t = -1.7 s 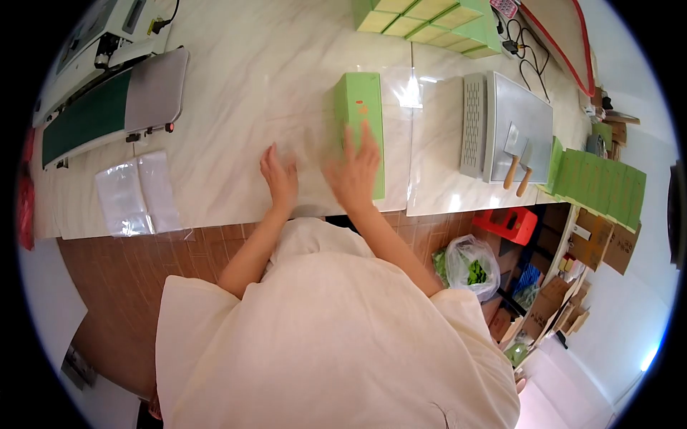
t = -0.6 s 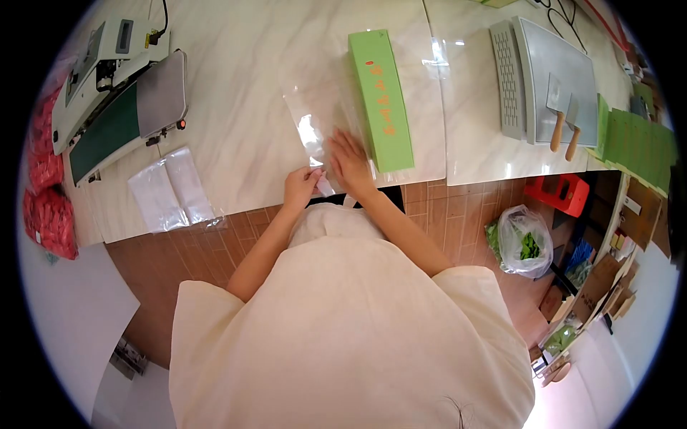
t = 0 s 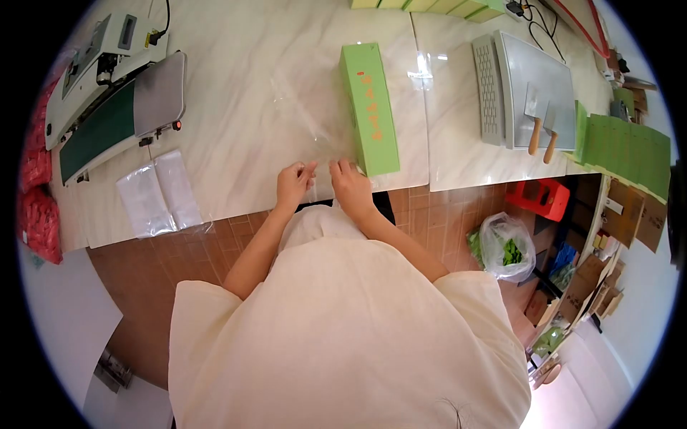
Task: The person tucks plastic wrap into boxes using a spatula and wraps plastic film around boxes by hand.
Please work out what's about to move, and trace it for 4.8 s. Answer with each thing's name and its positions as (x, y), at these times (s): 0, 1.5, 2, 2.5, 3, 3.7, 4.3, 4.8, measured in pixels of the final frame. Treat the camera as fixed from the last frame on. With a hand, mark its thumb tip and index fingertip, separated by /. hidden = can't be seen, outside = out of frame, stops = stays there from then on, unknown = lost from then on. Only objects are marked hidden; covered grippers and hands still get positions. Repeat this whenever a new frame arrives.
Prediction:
long green box with orange lettering: (370, 107) (368, 93) (386, 106) (467, 59) (380, 135) (386, 129) (385, 130) (378, 123)
clear plastic film sheet: (315, 127) (351, 114) (351, 114) (351, 114) (351, 114) (375, 91) (392, 92) (386, 120)
left hand: (314, 162)/(310, 177) (364, 103)/(350, 95) (328, 114)/(332, 115) (313, 124)/(322, 119) (281, 127)/(292, 126) (333, 64)/(332, 72) (358, 91)/(368, 82) (355, 121)/(368, 103)
right hand: (337, 179)/(334, 165) (358, 147)/(370, 110) (382, 128)/(407, 97) (483, 106)/(504, 62) (413, 142)/(381, 131) (409, 137)/(384, 128) (408, 138)/(384, 127) (401, 135)/(386, 119)

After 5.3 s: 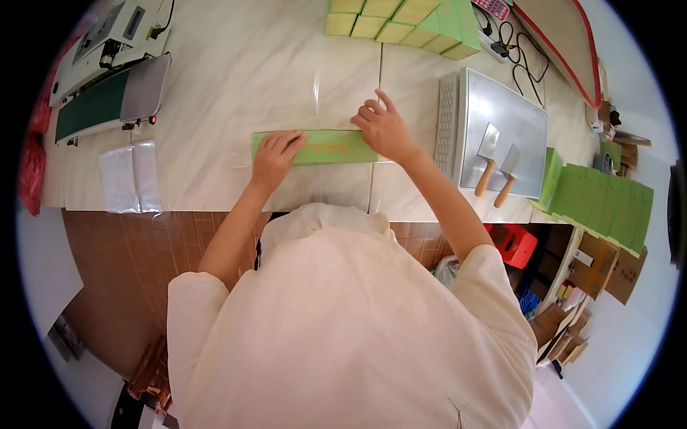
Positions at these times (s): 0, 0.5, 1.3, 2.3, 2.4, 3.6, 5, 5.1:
clear plastic film sheet: (316, 149) (324, 151) (314, 156) (316, 162) (317, 163) (318, 153) (311, 151) (311, 152)
left hand: (295, 148)/(303, 135) (294, 150)/(304, 137) (302, 166)/(309, 147) (303, 171)/(309, 150) (306, 174)/(308, 150) (300, 161)/(297, 155) (266, 168)/(262, 169) (267, 168)/(262, 169)
right hand: (364, 128)/(355, 120) (409, 146)/(408, 143) (382, 140)/(380, 144) (362, 206)/(360, 201) (363, 202)/(363, 198) (336, 161)/(334, 150) (380, 140)/(379, 141) (380, 141)/(379, 143)

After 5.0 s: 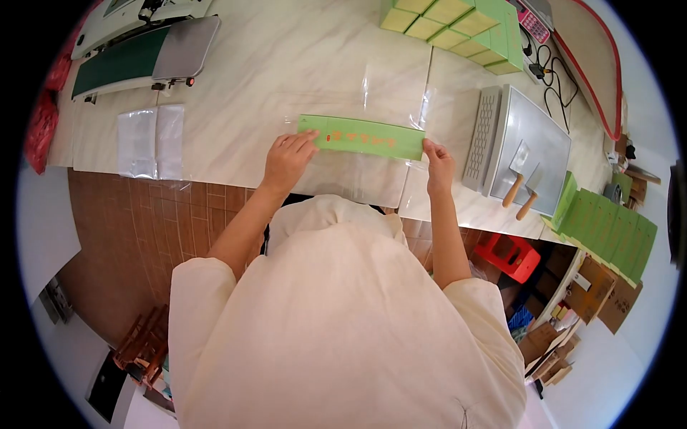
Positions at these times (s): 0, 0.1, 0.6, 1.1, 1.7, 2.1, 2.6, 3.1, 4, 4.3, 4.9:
left hand: (313, 149)/(309, 150) (314, 149)/(309, 150) (310, 149)/(308, 148) (311, 149)/(307, 146) (309, 140)/(303, 137) (308, 138)/(303, 135) (309, 134)/(304, 132) (310, 133)/(305, 127) (244, 111)/(240, 111) (319, 137)/(325, 115) (324, 127)/(324, 117)
right hand: (426, 140)/(423, 141) (426, 140)/(424, 142) (403, 166)/(410, 145) (428, 167)/(429, 164) (412, 153)/(423, 136) (399, 149)/(403, 142) (401, 143)/(405, 139) (342, 160)/(329, 139) (343, 158)/(330, 134) (343, 154)/(331, 133) (484, 159)/(493, 152)

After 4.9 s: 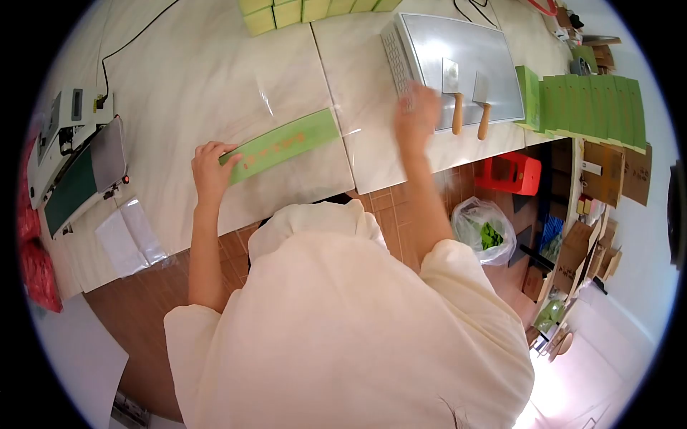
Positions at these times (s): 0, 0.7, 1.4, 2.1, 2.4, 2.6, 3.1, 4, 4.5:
metal spatula with wooden handle: (453, 90) (294, 151) (278, 127) (296, 157) (319, 143) (331, 136) (353, 127) (234, 163) (240, 143)
left hand: (237, 157)/(233, 149) (234, 158)/(232, 149) (237, 156)/(233, 147) (238, 155)/(234, 147) (238, 156)/(234, 147) (238, 156)/(234, 148) (226, 164)/(215, 152) (210, 172)/(219, 175) (207, 173)/(217, 178)
right hand: (399, 99)/(404, 87) (328, 140)/(323, 135) (306, 122)/(304, 118) (308, 183)/(316, 180) (326, 169)/(337, 171) (337, 161)/(347, 165) (357, 153)/(367, 154) (259, 156)/(258, 152) (266, 147)/(267, 140)

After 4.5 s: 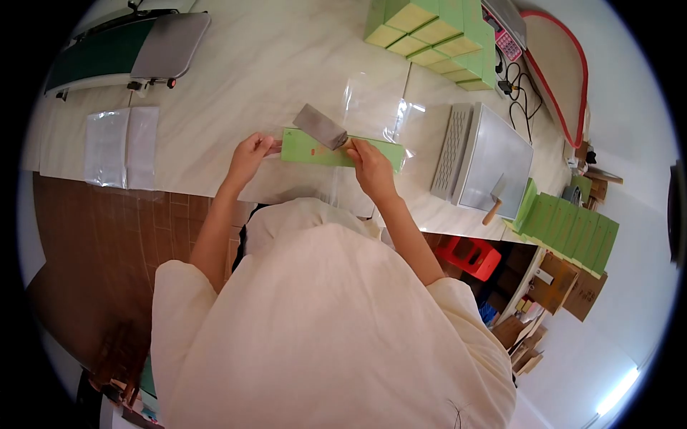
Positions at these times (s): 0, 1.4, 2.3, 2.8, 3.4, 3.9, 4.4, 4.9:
long green box with orange lettering: (342, 150) (343, 151) (336, 151) (325, 147) (334, 149) stops
clear plastic film sheet: (342, 150) (343, 151) (336, 151) (325, 147) (334, 149) stops
metal spatula with wooden handle: (330, 132) (310, 164) (485, 168) (484, 176) stops
left hand: (270, 136)/(273, 146) (268, 137)/(274, 145) (275, 136)/(275, 137) (276, 136)/(266, 130) (266, 132)/(264, 135) (278, 138)/(272, 142) stops
right hand: (350, 151)/(352, 145) (312, 192)/(319, 189) (480, 176)/(476, 179) (428, 164)/(436, 159) (414, 152)/(396, 155) (403, 154)/(398, 158) stops

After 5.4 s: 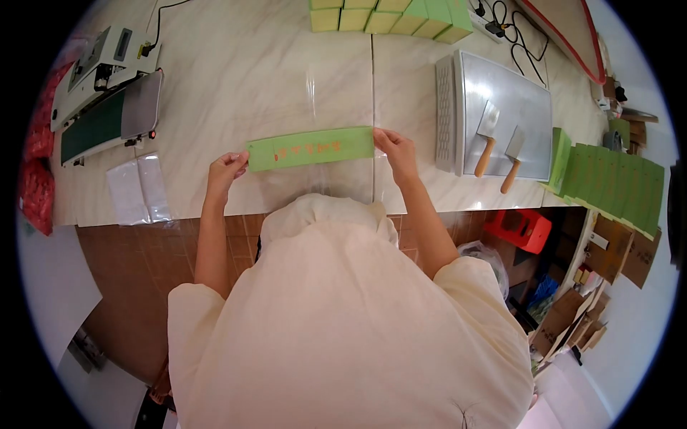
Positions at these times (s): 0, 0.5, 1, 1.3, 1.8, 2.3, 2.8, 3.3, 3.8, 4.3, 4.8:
long green box with orange lettering: (311, 148) (312, 148) (313, 150) (310, 149) (271, 150) (323, 157) (321, 153) (310, 154) (300, 148) (295, 145) (301, 149)
clear plastic film sheet: (311, 148) (312, 148) (313, 150) (310, 149) (275, 149) (323, 157) (321, 153) (312, 157) (300, 148) (295, 145) (301, 149)
metal spatula with wooden handle: (513, 157) (513, 157) (513, 157) (513, 157) (513, 157) (513, 157) (521, 146) (381, 182) (350, 179) (335, 175) (349, 196)
left hand: (246, 152)/(245, 157) (245, 149)/(246, 155) (210, 158)/(217, 161) (224, 170)/(237, 169) (179, 163)/(223, 117) (268, 137)/(256, 116) (332, 160)/(319, 159) (305, 149)/(296, 149) (305, 185)/(301, 175) (294, 154)/(283, 148) (292, 142)/(287, 139)
right hand: (377, 129)/(373, 132) (377, 125)/(373, 130) (412, 129)/(412, 130) (298, 163)/(292, 128) (302, 171)/(315, 130) (490, 154)/(504, 151) (511, 165)/(515, 166) (412, 202)/(416, 193) (380, 202)/(388, 198) (371, 204)/(376, 195) (386, 221)/(391, 208)

